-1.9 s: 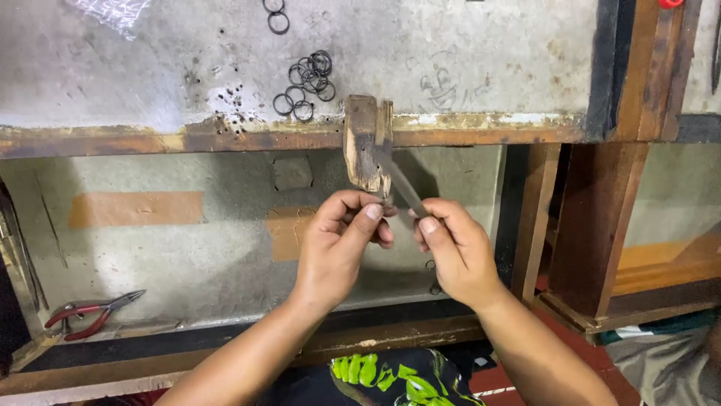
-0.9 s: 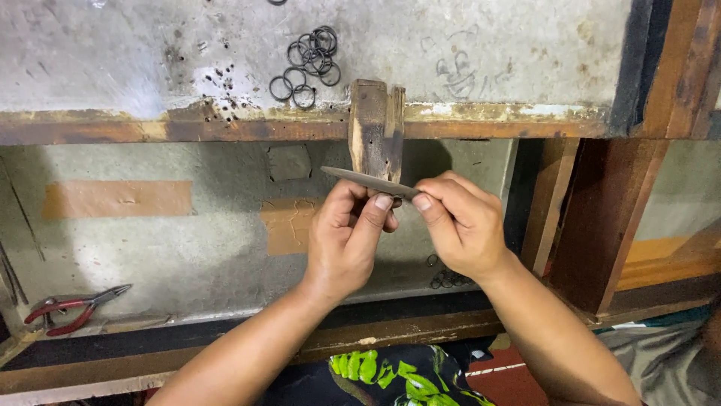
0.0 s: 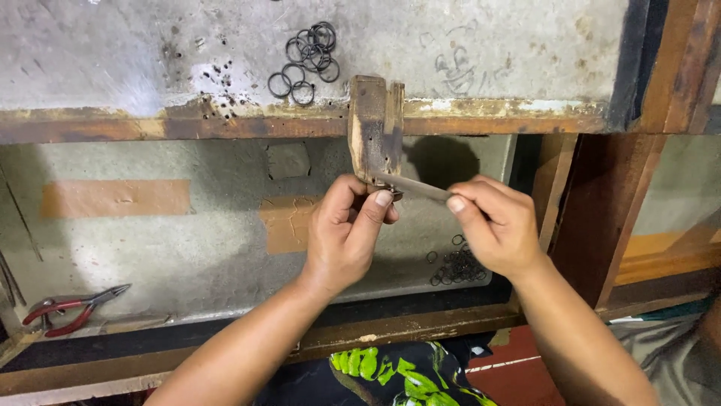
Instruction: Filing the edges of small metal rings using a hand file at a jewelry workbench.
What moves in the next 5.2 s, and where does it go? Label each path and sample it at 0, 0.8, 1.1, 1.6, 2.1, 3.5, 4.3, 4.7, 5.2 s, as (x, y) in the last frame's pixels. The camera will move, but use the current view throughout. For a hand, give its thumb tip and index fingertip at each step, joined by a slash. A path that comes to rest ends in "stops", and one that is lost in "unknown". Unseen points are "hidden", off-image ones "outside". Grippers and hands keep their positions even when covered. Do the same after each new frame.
metal hand file: (412, 187) (413, 178) (367, 181) (369, 180) (379, 179) (380, 178) (366, 178) (465, 179) (473, 260)
small dark metal ring: (393, 194) (394, 194) (394, 194) (395, 194) (395, 193) (395, 194) (395, 195) (395, 193) (417, 285)
left hand: (387, 190)/(386, 205) (385, 190)/(383, 205) (385, 190)/(388, 203) (384, 190)/(388, 203) (385, 189)/(388, 204) (386, 188)/(390, 202) (383, 190)/(387, 204) (384, 193)/(388, 201) (407, 288)/(414, 276)
right hand: (455, 195)/(443, 203) (460, 185)/(447, 191) (425, 184)/(413, 191) (422, 183)/(414, 190) (432, 187)/(418, 192) (431, 189)/(420, 192) (423, 186)/(414, 189) (496, 203)/(485, 201) (424, 298)/(425, 290)

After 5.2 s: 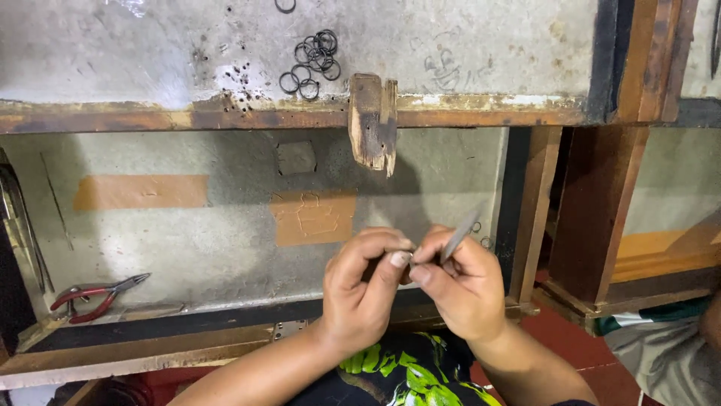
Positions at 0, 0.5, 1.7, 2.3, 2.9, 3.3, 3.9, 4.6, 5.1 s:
metal hand file: (460, 235) (492, 271) (421, 198) (411, 197) (391, 171) (398, 179) (384, 161) (387, 150) (421, 136)
small dark metal ring: (409, 257) (417, 281) (384, 180) (385, 179) (384, 179) (384, 178) (384, 179) (383, 180) (380, 184)
left hand: (399, 257)/(405, 247) (407, 280)/(418, 266) (387, 182)/(396, 194) (388, 179)/(386, 194) (387, 178)/(390, 190) (386, 178)/(389, 190) (386, 177)/(389, 189) (386, 177)/(386, 190) (385, 192)/(392, 206)
right hand: (416, 270)/(418, 264) (418, 302)/(427, 290) (440, 249)/(439, 215) (449, 243)/(439, 221) (431, 214)/(414, 193) (435, 225)/(420, 202) (423, 209)/(409, 185) (426, 205)/(413, 178) (433, 199)/(439, 158)

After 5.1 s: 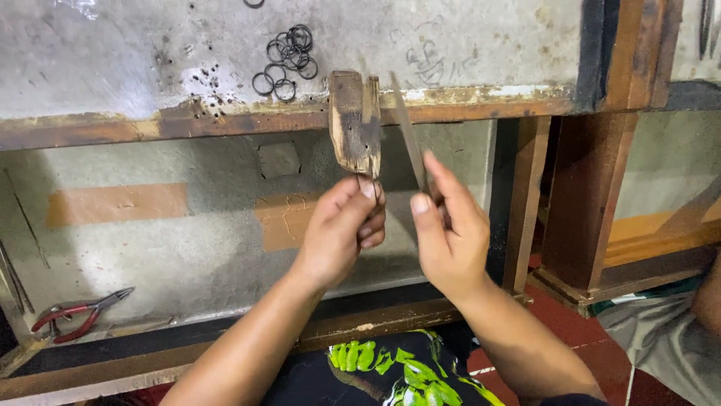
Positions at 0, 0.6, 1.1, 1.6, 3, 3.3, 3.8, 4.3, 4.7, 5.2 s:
metal hand file: (408, 133) (454, 254) (393, 162) (381, 162) (357, 156) (415, 184) (360, 159) (376, 160) (403, 195) (432, 219)
small dark metal ring: (368, 185) (404, 291) (369, 185) (377, 185) (382, 188) (380, 190) (380, 188) (381, 189) (383, 189) (398, 256)
left hand: (374, 192)/(382, 207) (397, 295)/(397, 272) (359, 190)/(367, 195) (370, 184)/(370, 198) (368, 183)/(371, 196) (367, 183)/(371, 198) (364, 183)/(375, 201) (365, 182)/(376, 203) (368, 184)/(377, 202) (384, 262)/(383, 245)
right hand: (423, 199)/(428, 156) (415, 305)/(417, 292) (424, 208)/(414, 172) (418, 206)/(404, 175) (410, 198)/(391, 175) (447, 227)/(438, 202) (412, 205)/(395, 179) (420, 207)/(405, 180) (438, 235)/(425, 210) (410, 267)/(411, 247)

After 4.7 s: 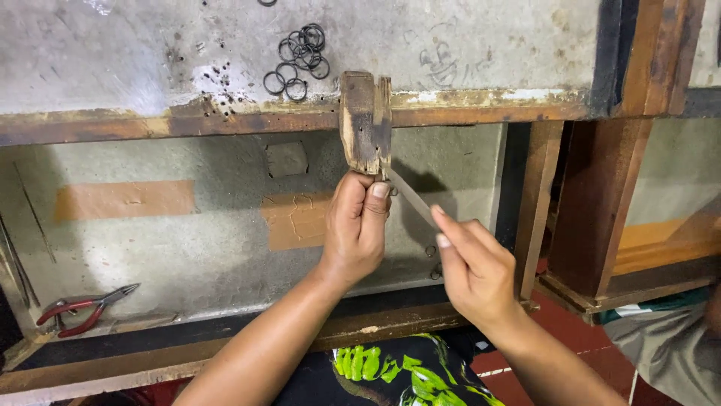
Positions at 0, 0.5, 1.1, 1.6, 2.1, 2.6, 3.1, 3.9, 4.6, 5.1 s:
metal hand file: (411, 197) (441, 222) (477, 270) (481, 283) (475, 294) (471, 307) (452, 300) (451, 291) (458, 304) (454, 310)
small dark metal ring: (391, 191) (405, 258) (420, 318) (422, 329) (416, 327) (415, 331) (406, 325) (415, 341) (407, 343) (408, 340)
left hand: (376, 186)/(385, 204) (392, 265)/(390, 248) (415, 337)/(408, 319) (412, 351)/(415, 329) (409, 362)/(399, 321) (408, 346)/(406, 327) (395, 342)/(394, 324) (425, 371)/(412, 346) (408, 362)/(393, 336) (394, 347)/(394, 340)
right hand: (445, 238)/(433, 213) (417, 270)/(418, 250) (434, 311)/(419, 300) (436, 321)/(421, 308) (434, 322)/(424, 308) (429, 329)/(422, 315) (421, 324)/(415, 314) (426, 333)/(411, 321) (431, 348)/(416, 334) (422, 352)/(415, 340)

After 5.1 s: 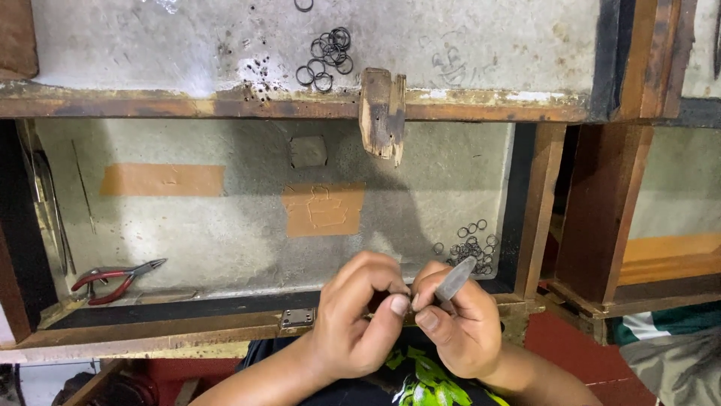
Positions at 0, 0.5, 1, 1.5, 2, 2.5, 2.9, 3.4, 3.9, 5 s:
metal hand file: (455, 279) (444, 269) (419, 248) (490, 221) (452, 220) (429, 213) (427, 197) (448, 206) (416, 223) (379, 254)
small dark metal ring: (411, 300) (402, 283) (401, 270) hidden hidden hidden hidden hidden hidden hidden
small dark metal ring: (323, 81) (323, 81) (323, 81) (323, 81) (323, 81) (323, 81) (322, 82) (362, 174) (394, 247) (380, 269)
left hand: (398, 299)/(398, 298) (393, 278)/(397, 288) (390, 267)/(389, 264) (337, 229)/(335, 219) (361, 230)/(350, 215) (365, 232)/(350, 194) (307, 76)/(314, 68) (345, 141)/(350, 131) (385, 250)/(390, 241) (377, 268)/(379, 268)
right hand: (424, 313)/(417, 307) (408, 305)/(415, 294) (407, 278)/(409, 271) (511, 257)/(501, 246) (461, 247)/(457, 241) (439, 236)/(432, 234) (444, 230)/(437, 228) (447, 230)/(441, 226) (400, 258)/(403, 251) (379, 268)/(391, 270)

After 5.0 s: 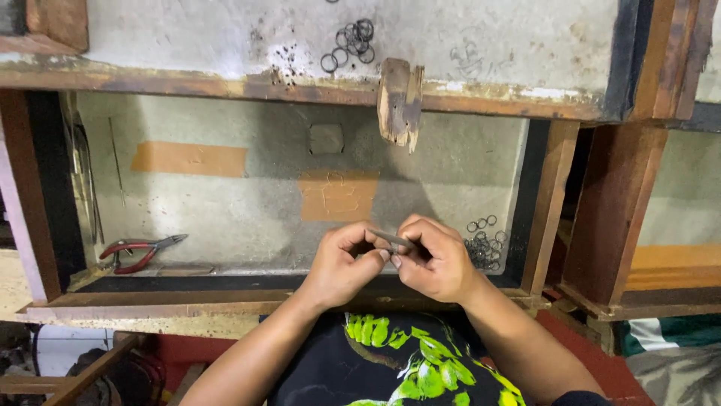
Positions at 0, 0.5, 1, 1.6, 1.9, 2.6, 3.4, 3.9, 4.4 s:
metal hand file: (391, 238) (386, 256) (402, 310) (416, 255) (410, 268) (384, 311) (414, 269) (425, 216) (445, 169)
small dark metal ring: (391, 253) (396, 263) (402, 275) (410, 272) (404, 281) (402, 286) (406, 281) (417, 246) (410, 169)
left hand: (388, 250)/(390, 250) (389, 260)/(383, 261) (398, 271)/(395, 272) (401, 266)/(404, 269) (395, 273)/(394, 271) (403, 281)/(393, 281) (402, 274)/(403, 268) (413, 246)/(413, 233) (412, 167)/(411, 167)
right hand: (390, 251)/(402, 253) (393, 258)/(399, 259) (402, 279)/(410, 276) (409, 273)/(415, 266) (410, 287)/(416, 270) (403, 294)/(413, 286) (424, 284)/(423, 267) (425, 248)/(429, 244) (457, 219)/(456, 190)

